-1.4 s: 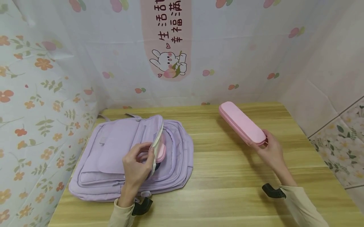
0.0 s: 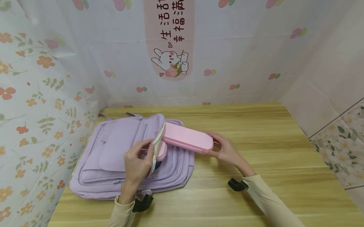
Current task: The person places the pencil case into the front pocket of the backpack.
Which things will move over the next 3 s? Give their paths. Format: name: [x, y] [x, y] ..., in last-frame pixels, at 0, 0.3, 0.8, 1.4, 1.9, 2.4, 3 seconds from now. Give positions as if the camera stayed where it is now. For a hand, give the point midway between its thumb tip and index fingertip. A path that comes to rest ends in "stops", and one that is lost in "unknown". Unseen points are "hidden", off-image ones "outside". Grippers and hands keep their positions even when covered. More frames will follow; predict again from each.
long pink pencil case: [185, 137] [184, 135] [179, 132] [173, 130] [170, 134] [168, 134] [166, 134]
right hand: [207, 143] [204, 139] [202, 135] [191, 131] [184, 135] [179, 135] [171, 135]

